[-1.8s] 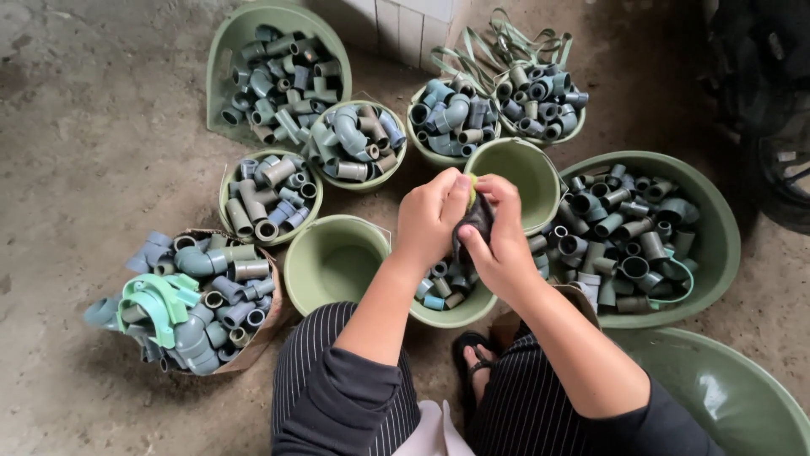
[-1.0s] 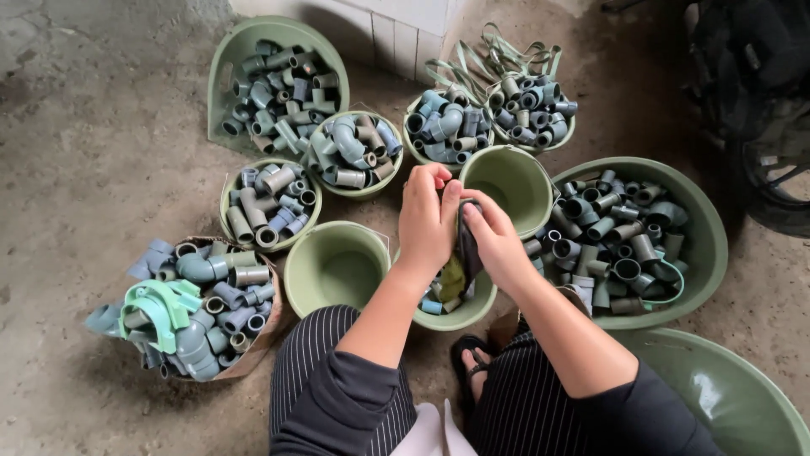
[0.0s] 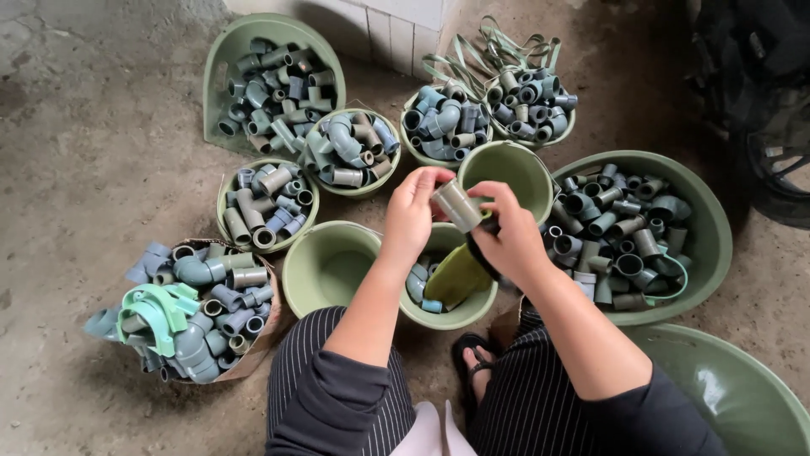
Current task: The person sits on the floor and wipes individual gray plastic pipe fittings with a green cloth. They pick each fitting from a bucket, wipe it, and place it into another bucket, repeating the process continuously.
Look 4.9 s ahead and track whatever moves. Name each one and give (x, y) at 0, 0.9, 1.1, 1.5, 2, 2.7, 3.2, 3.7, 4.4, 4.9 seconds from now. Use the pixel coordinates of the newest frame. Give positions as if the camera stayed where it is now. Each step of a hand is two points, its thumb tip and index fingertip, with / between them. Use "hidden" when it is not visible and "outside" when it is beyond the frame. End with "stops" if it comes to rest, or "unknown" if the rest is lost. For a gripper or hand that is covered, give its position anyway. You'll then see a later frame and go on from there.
green and black cloth: (463, 269) (466, 272) (459, 267) (470, 252) (470, 260) (459, 265) (477, 249) (471, 240) (485, 278) (490, 265)
olive-gray straight pipe coupling: (457, 205) (484, 196) (471, 203) (459, 224) (474, 194) (471, 203) (463, 197) (463, 205) (473, 238) (498, 228)
left hand: (427, 172)/(452, 173) (458, 187)/(479, 162) (448, 178)/(467, 161) (449, 189)/(453, 203) (470, 207)/(471, 156) (447, 178)/(480, 180) (439, 176)/(475, 189) (447, 177)/(471, 189) (464, 211)/(459, 239) (485, 206)/(491, 182)
right hand: (479, 231)/(470, 190) (486, 224)/(472, 184) (491, 221)/(477, 167) (481, 235)/(466, 182) (489, 211)/(479, 188) (490, 209)/(483, 186) (511, 187)/(491, 180) (489, 249)/(512, 171) (505, 208)/(472, 220) (553, 183)/(514, 189)

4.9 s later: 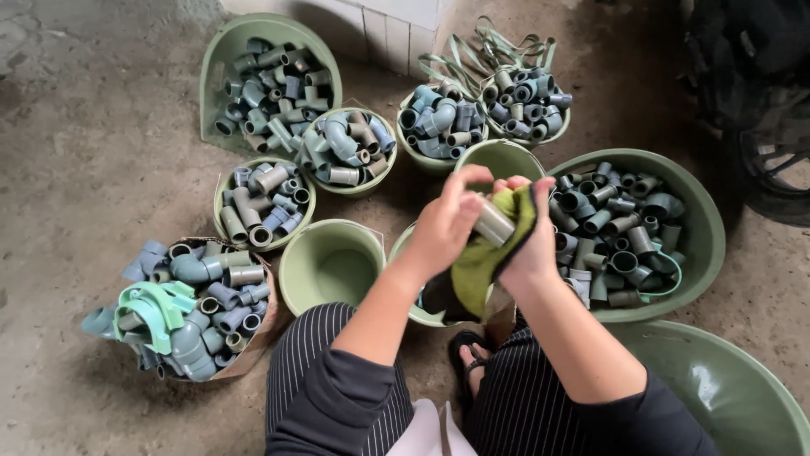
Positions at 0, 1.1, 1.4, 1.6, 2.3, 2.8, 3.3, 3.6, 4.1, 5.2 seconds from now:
green and black cloth: (483, 260) (525, 205) (503, 229) (525, 222) (536, 215) (545, 203) (550, 231) (563, 247) (553, 240) (592, 213)
olive-gray straight pipe coupling: (491, 223) (508, 201) (498, 210) (513, 212) (519, 212) (522, 218) (489, 235) (452, 275) (447, 281) (447, 281)
left hand: (477, 201)/(484, 177) (498, 212)/(497, 186) (511, 230)/(499, 196) (514, 227)/(500, 198) (509, 215)/(502, 211) (511, 225)/(513, 222) (485, 230)/(476, 246) (444, 274)/(438, 278) (543, 335)/(540, 337) (528, 267)/(527, 269)
right hand: (545, 178)/(507, 184) (563, 162)/(526, 170) (541, 163)/(500, 182) (584, 172)/(523, 183) (577, 172)/(515, 184) (570, 164)/(530, 197) (559, 197)/(560, 195) (565, 227)/(565, 211) (584, 236)/(564, 219) (608, 194)/(620, 189)

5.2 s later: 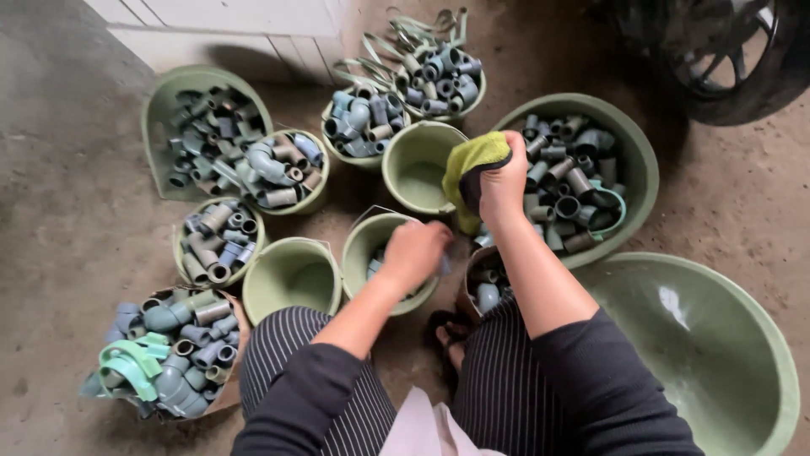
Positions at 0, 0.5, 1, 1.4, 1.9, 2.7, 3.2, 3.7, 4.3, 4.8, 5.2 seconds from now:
green and black cloth: (472, 172) (434, 190) (344, 232) (342, 216) (377, 193) (358, 217) (356, 228) (390, 241) (388, 237) (374, 221) (368, 222)
blue-gray stepped pipe adapter: (443, 257) (372, 217) (323, 210) (332, 208) (343, 205) (325, 209) (325, 214) (357, 222) (351, 230) (342, 213) (338, 213)
left hand: (442, 236)/(444, 238) (353, 187)/(369, 185) (312, 193)/(324, 191) (291, 193)/(299, 182) (320, 192)/(312, 193) (297, 187)/(318, 187) (291, 212)/(321, 195) (326, 218)/(355, 205) (287, 221)/(344, 207) (290, 201)/(326, 190) (331, 200)/(335, 177)
right hand: (479, 150)/(490, 143) (449, 152)/(440, 144) (331, 229)/(331, 188) (341, 204)/(336, 182) (370, 180)/(366, 181) (359, 192)/(336, 186) (363, 205)/(334, 191) (391, 219)/(366, 216) (387, 212)/(374, 224) (361, 202)/(356, 200) (361, 193)/(353, 202)

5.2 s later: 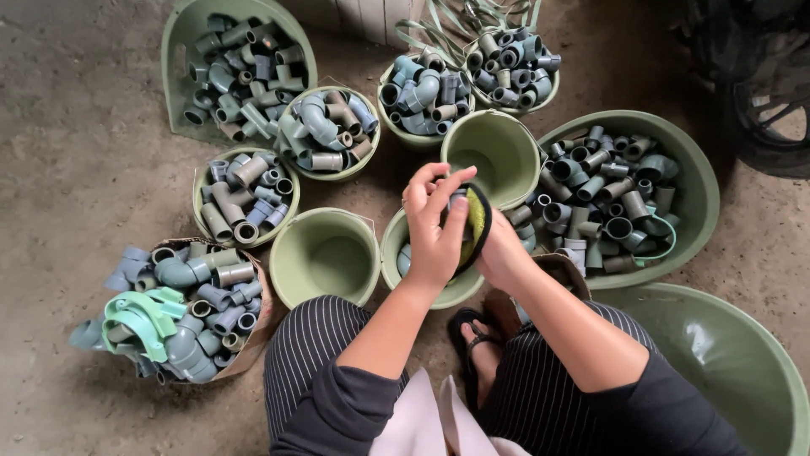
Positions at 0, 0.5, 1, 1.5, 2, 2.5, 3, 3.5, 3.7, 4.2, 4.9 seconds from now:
green and black cloth: (475, 224) (496, 212) (483, 206) (458, 229) (478, 241) (461, 245) (453, 252) (460, 254) (452, 254) (456, 281) (477, 304)
blue-gray stepped pipe adapter: (453, 210) (479, 219) (468, 216) (460, 216) (451, 216) (443, 216) (453, 197) (442, 217) (438, 225) (428, 243) (451, 239)
left hand: (463, 198)/(472, 172) (462, 203)/(485, 173) (497, 225)/(473, 182) (431, 196)/(455, 189) (458, 218)/(458, 211) (439, 198)/(442, 231) (433, 186)/(441, 175) (446, 191)/(452, 201) (455, 197)/(459, 208) (412, 180)/(437, 201) (442, 227)/(453, 211)
right hand: (472, 190)/(462, 199) (482, 182)/(467, 195) (479, 185)/(482, 195) (450, 214)/(460, 177) (478, 193)/(467, 199) (443, 237)/(459, 204) (448, 209)/(441, 204) (457, 198)/(441, 200) (462, 184)/(449, 209) (453, 255)/(433, 229) (447, 242)/(453, 267)

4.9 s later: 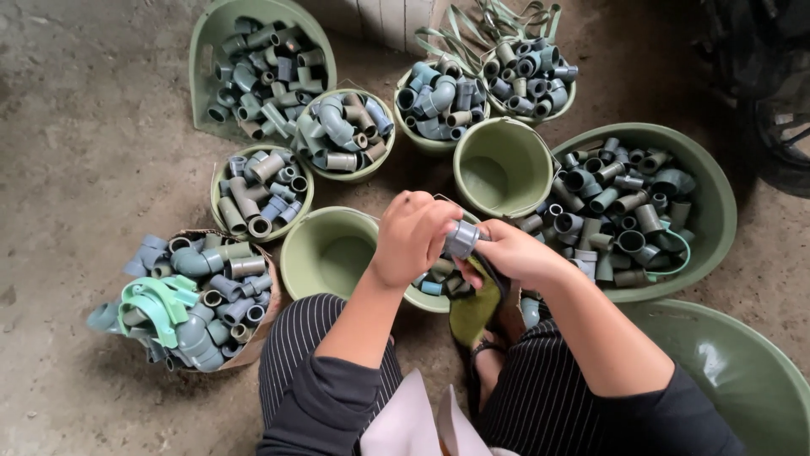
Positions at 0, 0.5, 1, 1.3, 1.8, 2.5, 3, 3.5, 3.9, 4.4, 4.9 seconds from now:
green and black cloth: (482, 304) (497, 206) (468, 292) (493, 231) (461, 283) (406, 255) (444, 250) (444, 266) (465, 228) (495, 204) (603, 204)
blue-gray stepped pipe adapter: (459, 238) (454, 201) (460, 201) (445, 189) (433, 236) (383, 204) (430, 209) (439, 183) (441, 205) (487, 248) (463, 250)
left hand: (451, 225)/(463, 210) (479, 207)/(474, 195) (478, 219)/(460, 187) (453, 207)/(448, 170) (426, 215)/(426, 220) (338, 175)/(342, 184) (410, 171)/(411, 194) (414, 148)/(441, 163) (425, 168)/(451, 183) (467, 213)/(483, 233) (467, 235)/(451, 236)
right hand: (455, 241)/(459, 267) (478, 223)/(476, 211) (474, 222)/(469, 228) (512, 208)/(505, 192) (454, 246)/(434, 224) (419, 217)/(405, 207) (448, 223)/(449, 215) (448, 221)/(448, 239) (458, 201)/(471, 169) (500, 171)/(482, 198) (644, 180)/(616, 177)

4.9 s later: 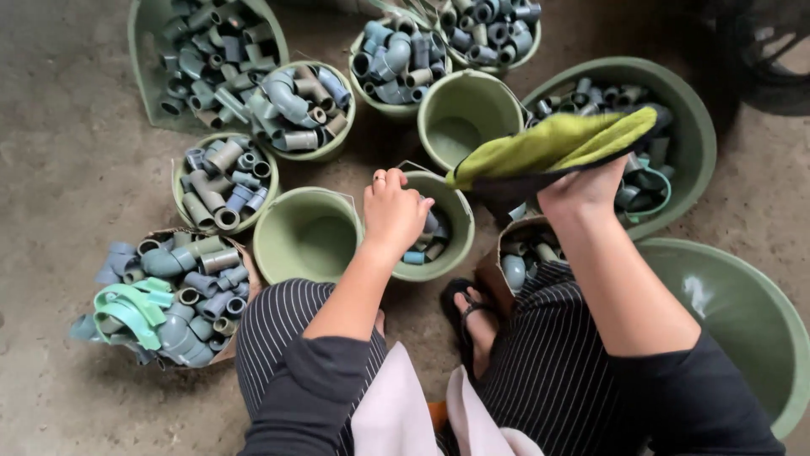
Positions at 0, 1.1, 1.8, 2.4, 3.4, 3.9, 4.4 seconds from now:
green and black cloth: (551, 152) (549, 142) (545, 134) (504, 169) (401, 201) (411, 226) (388, 227)
light blue-gray pipe elbow: (513, 271) hidden hidden (436, 189) (380, 167) (384, 176) (354, 169)
left hand: (429, 203)/(414, 205) (542, 282)/(534, 278) (554, 239)/(532, 235) (418, 137)/(420, 165) (365, 159)/(360, 174) (374, 156)/(373, 166) (303, 129)/(337, 149)
right hand: (589, 120)/(562, 121) (592, 105)/(556, 108) (602, 100)/(562, 99) (520, 103)/(509, 105) (386, 147)/(375, 153) (404, 120)/(383, 180) (379, 174)/(367, 157)

